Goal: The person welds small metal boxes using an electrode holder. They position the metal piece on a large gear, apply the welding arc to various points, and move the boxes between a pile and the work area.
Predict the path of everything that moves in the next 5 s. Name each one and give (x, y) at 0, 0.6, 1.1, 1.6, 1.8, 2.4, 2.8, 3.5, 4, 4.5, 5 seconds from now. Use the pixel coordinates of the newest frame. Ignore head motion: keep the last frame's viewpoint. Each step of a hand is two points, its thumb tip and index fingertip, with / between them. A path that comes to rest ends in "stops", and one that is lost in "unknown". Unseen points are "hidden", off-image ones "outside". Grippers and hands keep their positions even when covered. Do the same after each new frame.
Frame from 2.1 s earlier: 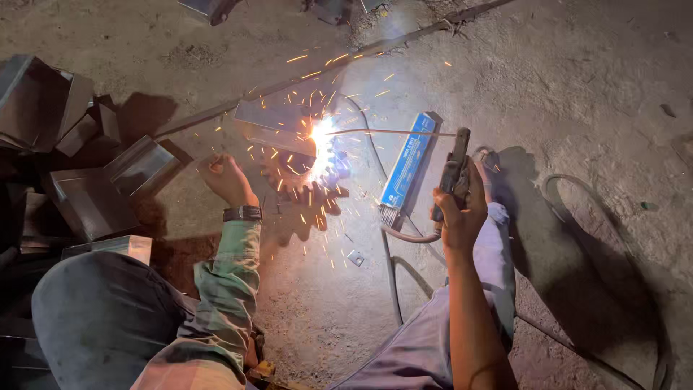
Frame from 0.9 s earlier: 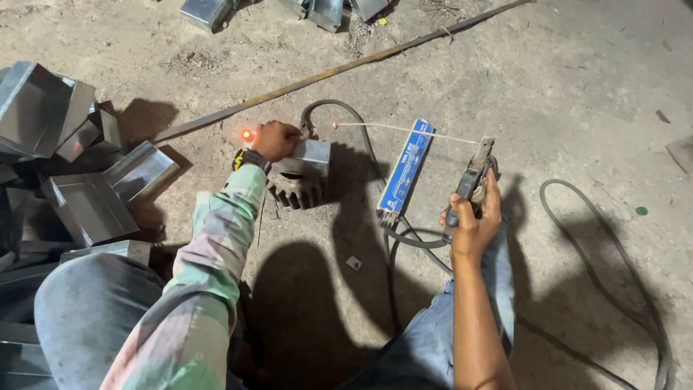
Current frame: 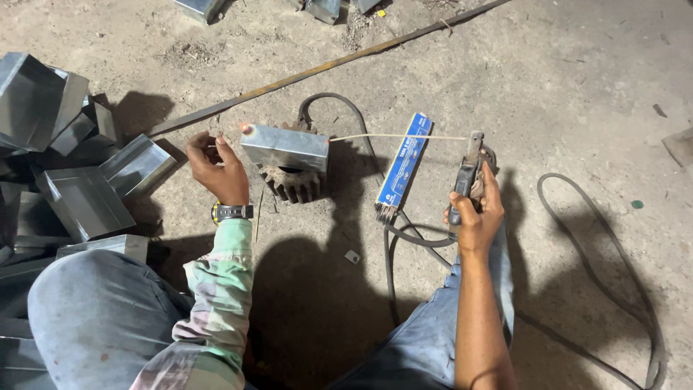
electrode holder with welding rod: (467, 175) (467, 174) (467, 191) (462, 177) (429, 186) (423, 192) (467, 204) (476, 175) (470, 174) (473, 175) (478, 174)
left hand: (219, 139)/(209, 136) (221, 142)/(210, 137) (227, 142)/(223, 140) (274, 158)/(282, 144) (277, 168)/(288, 149) (281, 170)/(290, 149) (283, 170)/(290, 149) (237, 150)/(236, 137) (237, 150)/(234, 137) (244, 148)/(239, 137) (258, 140)/(253, 131)
right hand: (457, 197)/(483, 162) (456, 196)/(483, 161) (466, 190)/(460, 188) (446, 199)/(483, 163) (417, 221)/(451, 175) (413, 223)/(446, 176) (476, 181)/(453, 196) (469, 196)/(489, 160) (462, 195)/(484, 162) (466, 198)/(487, 156) (471, 197)/(490, 165)

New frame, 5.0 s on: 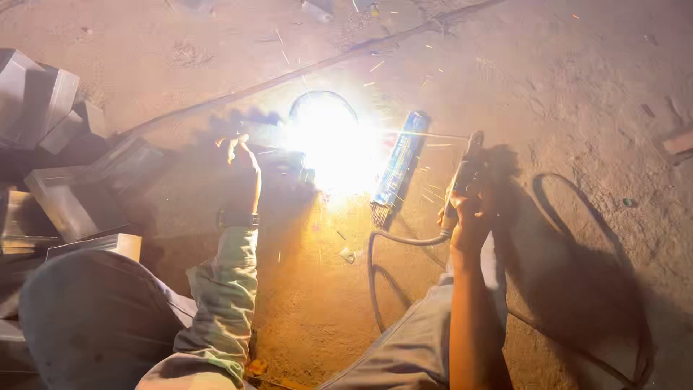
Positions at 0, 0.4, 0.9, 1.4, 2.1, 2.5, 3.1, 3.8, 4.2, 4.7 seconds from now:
electrode holder with welding rod: (466, 173) (491, 177) (512, 188) (519, 201) (519, 205) (510, 194) (467, 168) (427, 180) (429, 185) (422, 180)
small sheet metal box: (281, 143) (281, 142) (281, 150) (314, 139) hidden hidden hidden hidden hidden hidden
small sheet metal box: (130, 166) (130, 166) (130, 166) (130, 166) (130, 166) (130, 166) (132, 169) (228, 127) (252, 135) (255, 130)
left hand: (247, 142)/(242, 133) (285, 154)/(284, 116) (279, 161)/(288, 135) (285, 149)/(291, 111) outside (212, 184)/(184, 167) (164, 184)/(159, 180) (224, 119)/(221, 115) (235, 122)/(238, 129) (220, 192)/(213, 189)
right hand: (459, 195)/(477, 163) (477, 197)/(502, 167) (508, 199)/(502, 183) (520, 210)/(511, 197) (521, 209)/(503, 202) (512, 199)/(500, 194) (460, 191)/(458, 165) (408, 194)/(431, 163) (412, 197)/(434, 167) (405, 197)/(434, 166)

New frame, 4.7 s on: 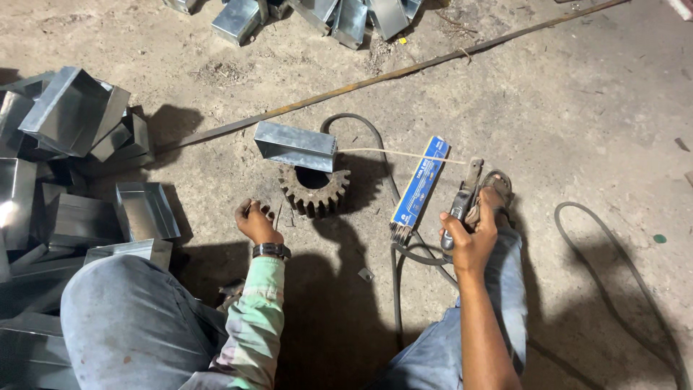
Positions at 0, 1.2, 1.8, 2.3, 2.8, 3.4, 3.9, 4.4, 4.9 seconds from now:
left hand: (256, 201)/(248, 198) (251, 203)/(244, 201) (255, 203)/(248, 201) (261, 177)/(257, 176) (280, 129)/(279, 119) (307, 149)/(308, 140) (236, 129)/(235, 126) (230, 130)/(228, 122) (231, 126)/(228, 121)
right hand: (445, 216)/(474, 187) (440, 213)/(470, 186) (439, 215)/(463, 185) (446, 208)/(481, 179) (452, 208)/(485, 181) (442, 211)/(468, 188) (449, 214)/(481, 182) (443, 212)/(473, 183) (441, 214)/(458, 191)

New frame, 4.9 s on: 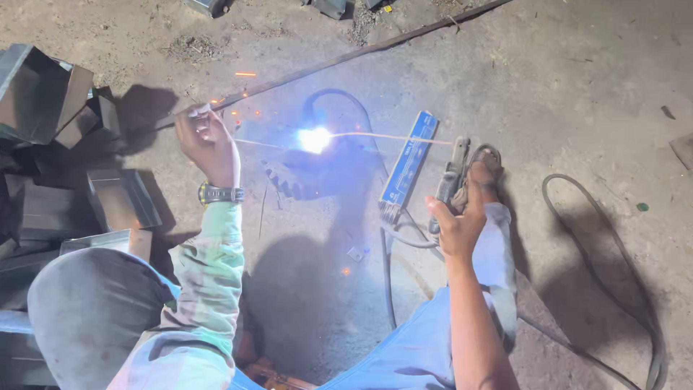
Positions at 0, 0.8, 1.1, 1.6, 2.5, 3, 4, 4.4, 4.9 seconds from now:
electrode holder with welding rod: (450, 181) (446, 178) (469, 178) (455, 181) (443, 185) (441, 184) (456, 185) (460, 183) (450, 181)
small sheet metal box: (279, 143) (279, 143) (280, 142) (279, 169) (280, 130) (280, 128) (277, 130) (282, 125) (282, 139)
left hand: (209, 112)/(206, 106) (222, 114)/(218, 109) (284, 146)/(275, 114) (293, 198)/(295, 188) (266, 121)/(263, 128) (213, 144)/(205, 142) (252, 126)/(244, 129) (276, 108)/(276, 103) (292, 127)/(290, 120)
right hand: (433, 201)/(450, 177) (427, 198)/(449, 168) (447, 192)/(480, 166) (437, 199)/(469, 166) (425, 204)/(463, 175) (422, 203)/(458, 172) (437, 199)/(477, 166) (439, 199)/(476, 165) (431, 199)/(470, 170)

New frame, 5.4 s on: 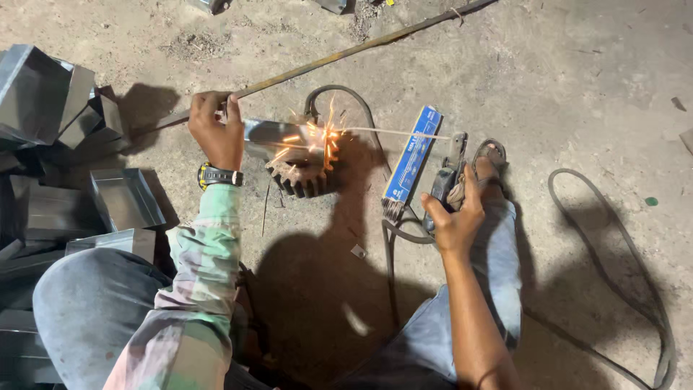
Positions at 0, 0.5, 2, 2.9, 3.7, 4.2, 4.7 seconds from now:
electrode holder with welding rod: (445, 179) (447, 179) (498, 184) (459, 160) stops
small sheet metal box: hidden hidden hidden (168, 288) (188, 232) (203, 197) (203, 197)
small sheet metal box: hidden hidden hidden (80, 324) (80, 324) (183, 270) (212, 181)
left hand: (231, 99)/(231, 97) (240, 102)/(231, 113) unknown
right hand: (426, 195)/(467, 163) (427, 202)/(456, 167) (476, 192)/(502, 171) (445, 173)/(467, 147) (452, 169)/(469, 144) (452, 174)/(462, 158) (449, 170)/(464, 144)

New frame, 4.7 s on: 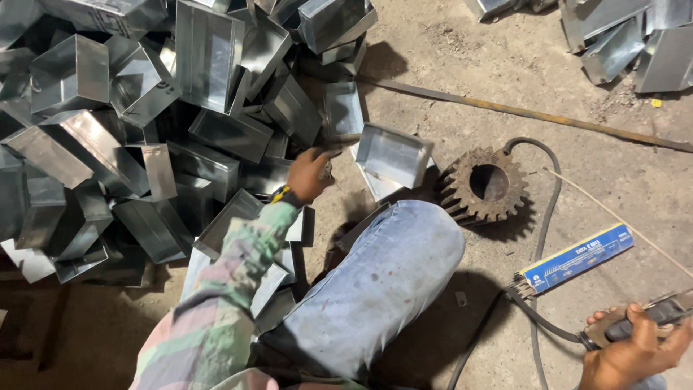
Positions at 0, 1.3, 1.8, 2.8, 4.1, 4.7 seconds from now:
electrode holder with welding rod: (653, 316) (646, 317) (638, 317) (626, 317) outside (664, 360)
small sheet metal box: (392, 155) (355, 176) (355, 176) hidden hidden hidden
small sheet metal box: (227, 222) (330, 192) (401, 116) (437, 98) stops
small sheet metal box: hidden hidden (302, 142) (271, 174) hidden hidden
small sheet metal box: hidden (271, 281) (271, 281) (341, 173) (538, 109) (510, 153)
left hand: (331, 185)/(330, 154) (322, 175)/(318, 170) (320, 185)/(314, 163) (316, 209)/(311, 185) (527, 84)/(529, 80) (508, 156)/(506, 140)
right hand: (628, 316)/(673, 306) (616, 319)/(651, 305) (621, 318)/(636, 309) (626, 312)/(616, 310) outside (623, 345)/outside

